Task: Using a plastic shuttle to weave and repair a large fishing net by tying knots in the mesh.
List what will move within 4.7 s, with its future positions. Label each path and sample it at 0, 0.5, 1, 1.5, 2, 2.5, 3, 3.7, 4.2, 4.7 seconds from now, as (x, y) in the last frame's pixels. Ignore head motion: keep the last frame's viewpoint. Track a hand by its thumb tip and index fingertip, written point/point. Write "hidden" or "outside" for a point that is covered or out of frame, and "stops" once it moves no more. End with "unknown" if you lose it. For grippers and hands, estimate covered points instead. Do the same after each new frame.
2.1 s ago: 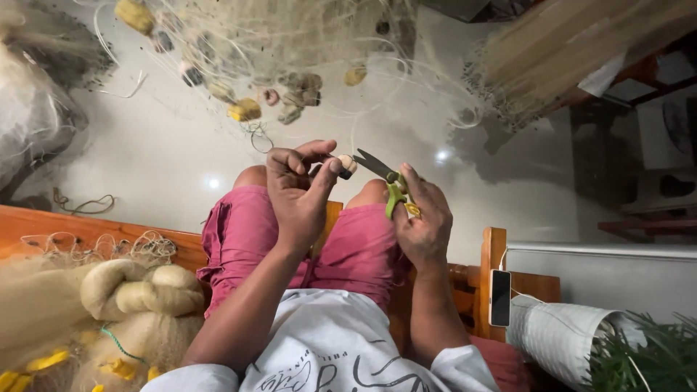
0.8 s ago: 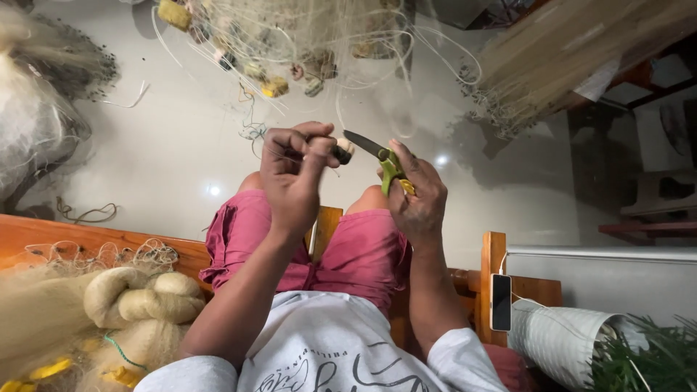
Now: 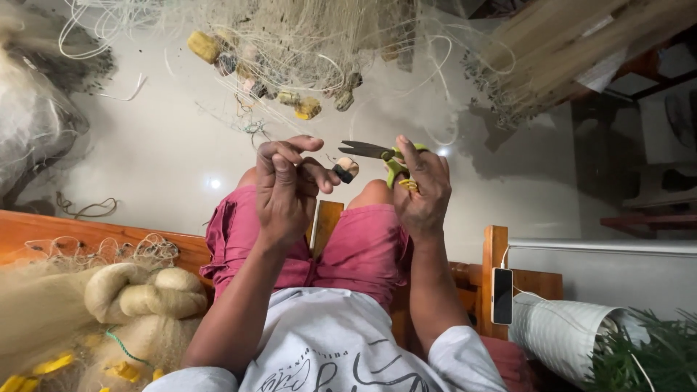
green-handled scissors: (388, 156) (387, 154) (386, 149) (362, 228) (348, 297) stops
yellow plastic netting shuttle: (409, 186) (409, 184) (409, 180) (372, 238) (388, 293) (460, 162) (454, 144) (481, 165) (531, 161) (527, 156)
black and cream net float: (345, 170) (356, 173) (354, 166) (332, 153) (319, 148) (370, 155) (369, 153) (367, 150) (352, 157) (332, 155)
left hand: (275, 159)/(292, 160) (287, 153)/(302, 159) (288, 152)/(305, 160) (258, 139)/(277, 146) (283, 139)/(266, 143) (361, 161)/(335, 158) (374, 159)/(350, 155) (386, 180)/(358, 167) (349, 166)/(313, 158) (326, 164)/(289, 163)
right hand: (389, 164)/(403, 141) (390, 160)/(400, 138) (389, 156)/(398, 134) (372, 225)/(362, 214) (374, 296)/(363, 283) (483, 149)/(447, 147) (485, 129)/(446, 122) (521, 157)/(486, 152) (562, 159)/(535, 146) (564, 151)/(540, 131)

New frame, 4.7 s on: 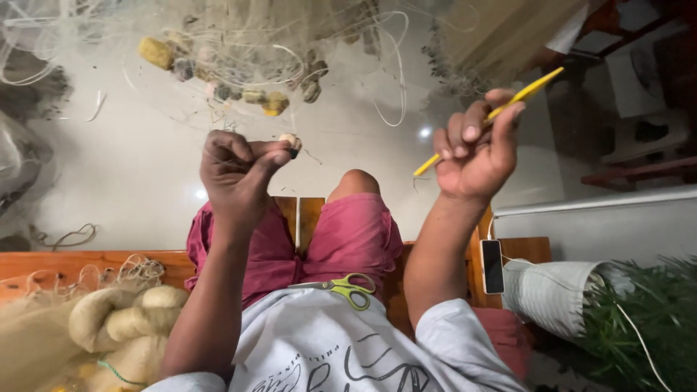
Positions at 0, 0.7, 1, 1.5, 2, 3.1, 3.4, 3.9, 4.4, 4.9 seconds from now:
yellow plastic netting shuttle: (487, 121) (590, 176) (586, 198) (565, 210) (421, 118) (571, 146) (580, 158) (590, 170) (597, 169) (597, 169)
black and cream net float: (290, 145) (275, 140) (271, 141) (270, 144) (347, 139) (308, 148) (303, 145) (297, 143) (292, 143) (283, 140)
left hand: (285, 154)/(246, 158) (264, 151)/(234, 150) (254, 148)/(225, 145) (257, 152)/(228, 149) (373, 191)/(337, 162) (294, 150)/(259, 148) (287, 147)/(252, 145) (278, 145)/(244, 144) (273, 146)/(241, 144) (261, 144)/(229, 143)
right hand: (521, 110)/(495, 93) (647, 183)/(624, 183) (634, 193)/(623, 210) (645, 210)/(610, 226) (452, 96)/(408, 95) (645, 135)/(610, 115) (658, 148)/(625, 131) (671, 162)/(640, 144) (673, 167)/(632, 146) (654, 169)/(617, 150)

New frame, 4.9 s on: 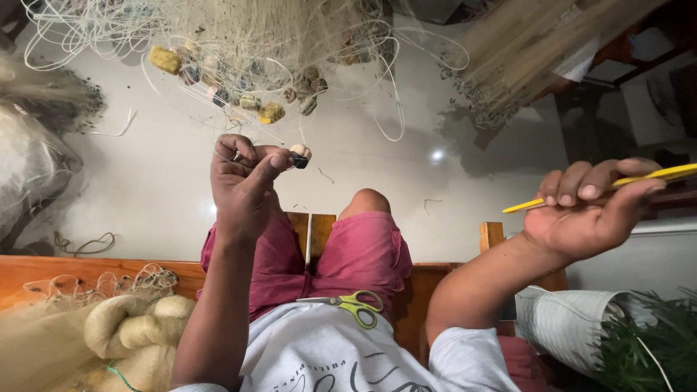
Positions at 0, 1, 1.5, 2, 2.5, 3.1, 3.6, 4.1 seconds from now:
yellow plastic netting shuttle: (601, 188) (573, 175) (444, 156) (352, 181) (375, 158) (357, 143) (342, 137) (335, 143)
black and cream net float: (300, 156) (287, 155) (295, 159) (301, 161) (297, 159) (308, 158) (298, 165) (293, 171)
left hand: (279, 159)/(250, 157) (271, 157)/(238, 155) (296, 171)/(261, 168) (295, 176)/(264, 174) (254, 153)/(257, 162) (284, 150)/(268, 157) (279, 157)/(261, 170) (280, 166)/(257, 179)
right hand: (657, 189)/(621, 171) (616, 168)/(588, 153) (414, 165)/(419, 157) (306, 179)/(306, 166) (325, 154)/(326, 151) (313, 148)/(314, 150) (303, 155)/(303, 157) (297, 165)/(297, 165)

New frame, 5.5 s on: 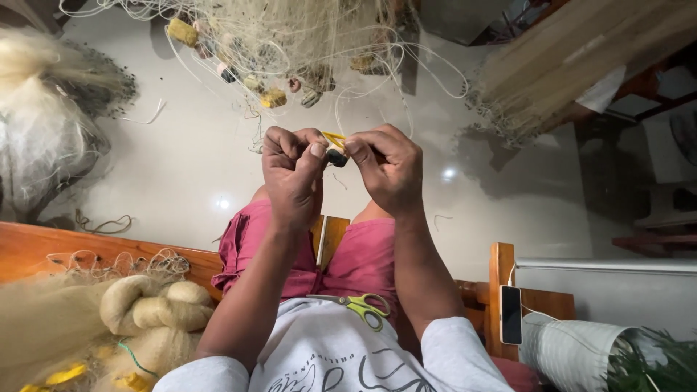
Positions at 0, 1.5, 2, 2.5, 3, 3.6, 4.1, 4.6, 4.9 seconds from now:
yellow plastic netting shuttle: (346, 146) (368, 163) (361, 163) (376, 178) (371, 184) (388, 146) (402, 218) (349, 213) (357, 225)
black and cream net float: (338, 157) (356, 162) (351, 159) (346, 155) (346, 160) (344, 159) (338, 153) (354, 166) (327, 150)
left hand: (323, 142)/(293, 154) (350, 152)/(317, 161) (338, 144)/(306, 151) (330, 143)/(297, 150) (334, 149)/(302, 159) (340, 150)/(308, 162) (333, 141)/(302, 153) (345, 156)/(311, 163) (314, 142)/(290, 156)
right hand: (351, 138)/(344, 143) (375, 174)/(368, 163) (368, 172)/(361, 164) (384, 186)/(375, 180) (375, 192)/(368, 184) (384, 161)/(374, 140) (392, 225)/(381, 229) (334, 212)/(338, 226) (344, 225)/(348, 243)

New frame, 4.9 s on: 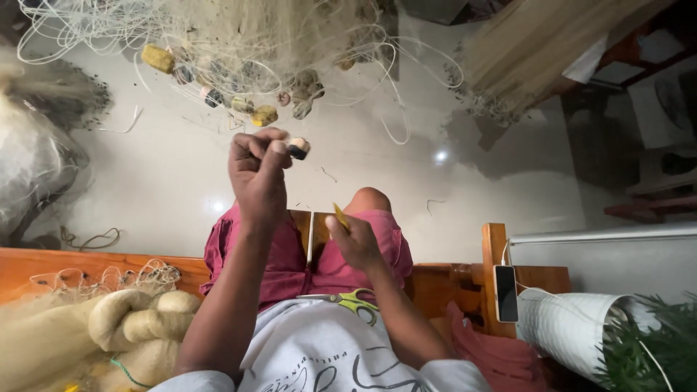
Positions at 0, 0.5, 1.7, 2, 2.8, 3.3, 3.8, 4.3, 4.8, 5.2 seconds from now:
yellow plastic netting shuttle: (343, 220) (370, 301) (355, 174) (429, 163) (349, 303) (393, 307) (336, 138) (304, 134) (423, 159) (457, 134)
black and cream net float: (298, 148) (284, 145) (315, 145) (313, 142) (298, 136) (296, 143) (308, 154) (330, 152) stops
left hand: (284, 141)/(261, 157) (279, 152)/(252, 157) (289, 130)/(285, 144) (271, 128)/(269, 140) (285, 126)/(260, 149) (297, 151)/(267, 156) (261, 126)/(253, 147) (295, 131)/(287, 144) (322, 133)/(313, 157) (315, 146)/(305, 161)
right hand: (330, 222)/(336, 239) (352, 304)/(331, 264) (328, 169)/(318, 144) (426, 189)/(406, 183) (315, 295)/(307, 295) (350, 280)/(335, 280) (350, 130)/(343, 118) (296, 152)/(307, 113) (434, 157)/(418, 163) (473, 137)/(456, 112)

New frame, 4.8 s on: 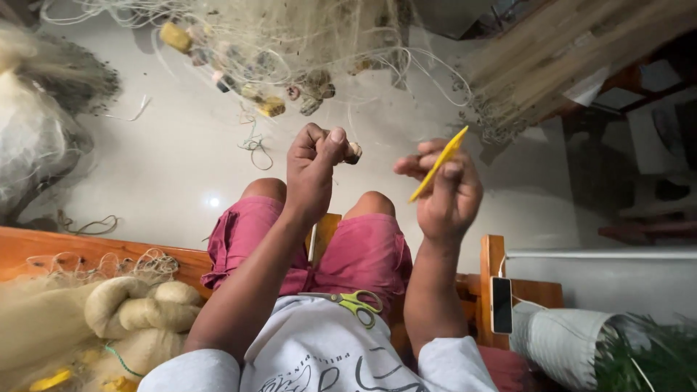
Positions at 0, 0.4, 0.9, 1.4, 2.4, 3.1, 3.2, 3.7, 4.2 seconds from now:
yellow plastic netting shuttle: (439, 164) (473, 142) (577, 228) (433, 240) (516, 174) (369, 122) (355, 152) (406, 110) (348, 166)
black and cream net float: (352, 152) (348, 153) (340, 151) (333, 149) (339, 161) (339, 168) (337, 164) (343, 164) (355, 172)
left hand: (341, 132)/(330, 155) (333, 145)/(321, 159) (311, 143)/(305, 152) (303, 140)/(295, 155) (284, 149)/(292, 151) (291, 153)/(297, 152) (300, 153)/(304, 152) (305, 151)/(312, 150) (313, 151)/(321, 151)
right hand: (450, 163)/(433, 168) (489, 146)/(473, 122) (566, 239)/(550, 211) (417, 236)/(404, 243) (494, 180)/(482, 171) (332, 157)/(347, 133) (333, 192)/(330, 147) (369, 133)/(396, 111) (329, 197)/(326, 160)

